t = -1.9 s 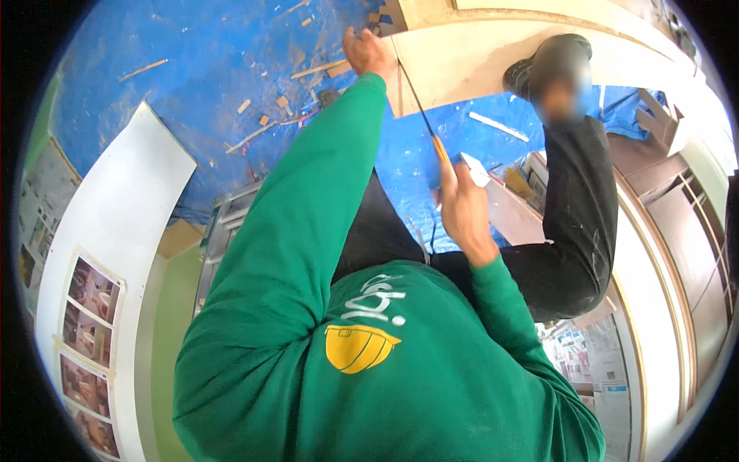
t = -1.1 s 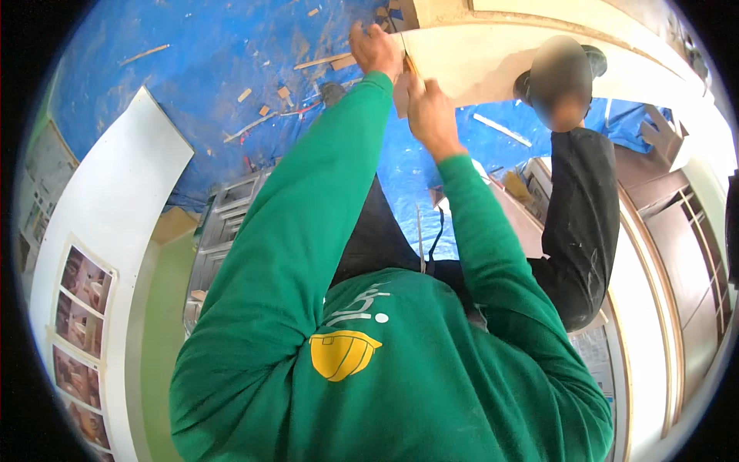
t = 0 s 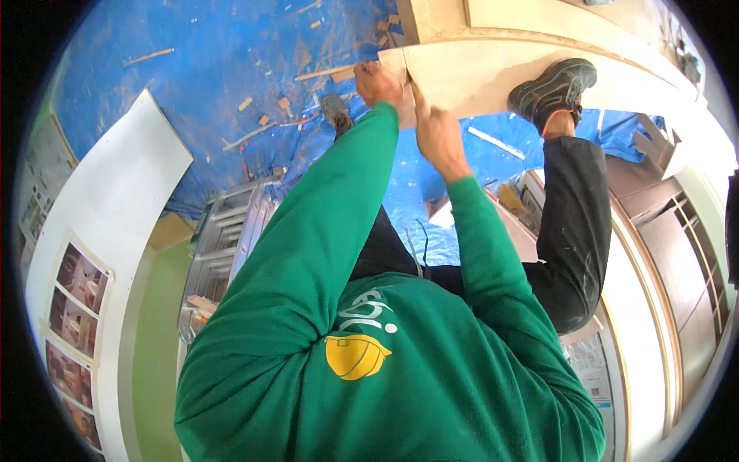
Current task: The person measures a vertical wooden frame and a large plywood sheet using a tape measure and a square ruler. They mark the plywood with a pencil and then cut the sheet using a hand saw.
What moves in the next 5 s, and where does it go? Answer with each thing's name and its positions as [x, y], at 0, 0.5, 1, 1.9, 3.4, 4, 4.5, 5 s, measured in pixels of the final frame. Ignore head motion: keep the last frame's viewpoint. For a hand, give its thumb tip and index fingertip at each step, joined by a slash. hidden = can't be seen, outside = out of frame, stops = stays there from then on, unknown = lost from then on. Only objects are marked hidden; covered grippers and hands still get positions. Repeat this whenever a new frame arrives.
hand saw with orange handle: [412, 83] [411, 79] [412, 82] [440, 169] [418, 107] [431, 149] [425, 134] [422, 124]
right hand: [417, 115]/[420, 103] [416, 113]/[418, 103] [419, 117]/[419, 115] [449, 200]/[443, 185] [423, 135]/[423, 122] [437, 177]/[439, 181] [435, 162]/[438, 163] [429, 152]/[425, 134]

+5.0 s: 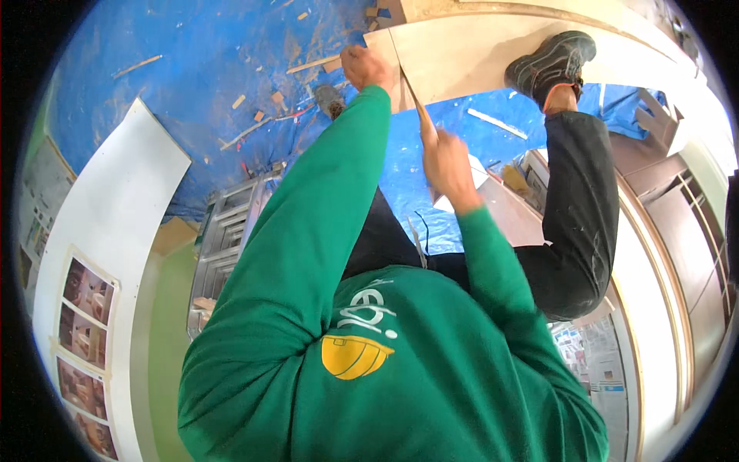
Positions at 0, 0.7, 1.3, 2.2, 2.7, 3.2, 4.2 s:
hand saw with orange handle: [419, 106] [444, 162] [429, 132] [427, 124] [418, 103] [414, 92] [409, 80]
left hand: [351, 43]/[358, 46] [349, 47]/[355, 51] [352, 45]/[358, 48] [393, 84]/[389, 84] [395, 85]/[391, 81] [396, 82]/[390, 85] [395, 83]/[390, 89]
right hand: [428, 135]/[423, 117] [444, 177]/[445, 180] [437, 162]/[434, 146] [431, 154]/[433, 146] [425, 133]/[423, 119] [421, 119]/[420, 107] [416, 110]/[414, 92]

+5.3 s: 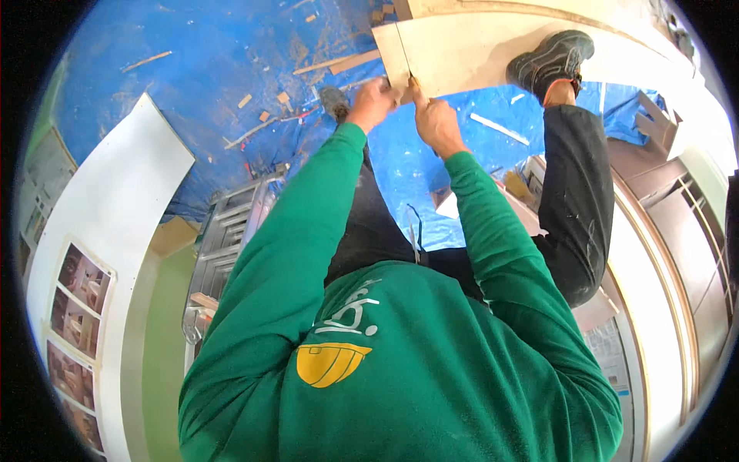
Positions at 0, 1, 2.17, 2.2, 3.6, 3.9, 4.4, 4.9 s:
hand saw with orange handle: [413, 82] [446, 161] [427, 108] [423, 108] [449, 150] [423, 90] [423, 100] [426, 107]
left hand: [405, 88]/[395, 88] [400, 100]/[395, 96] [400, 101]/[395, 101] [400, 102]/[395, 102] [405, 98]/[396, 102] [411, 96]/[404, 95] [410, 100]/[404, 97] [404, 100]/[402, 97]
right hand: [416, 94]/[422, 99] [451, 179]/[448, 166] [431, 131]/[433, 134] [424, 117]/[427, 120] [460, 182]/[455, 148] [431, 113]/[429, 98] [427, 122]/[426, 114] [433, 133]/[429, 116]

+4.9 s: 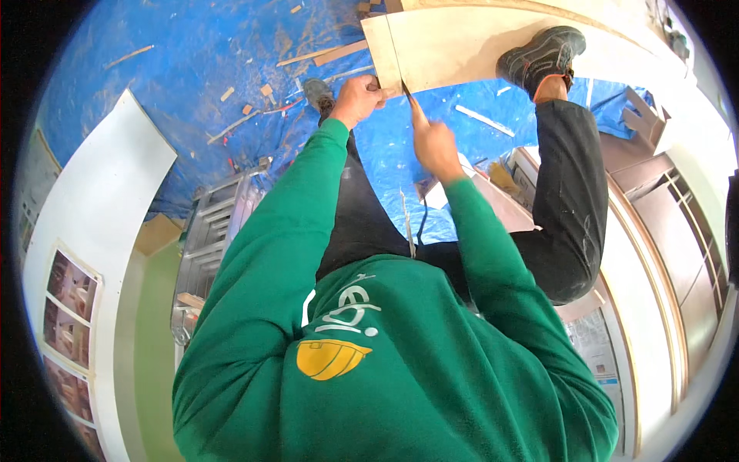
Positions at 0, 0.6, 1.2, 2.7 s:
hand saw with orange handle: [411, 99] [405, 85] [408, 93] [408, 92]
right hand: [418, 125]/[414, 108] [410, 106]/[408, 84] [415, 119]/[412, 96] [411, 115]/[414, 102]

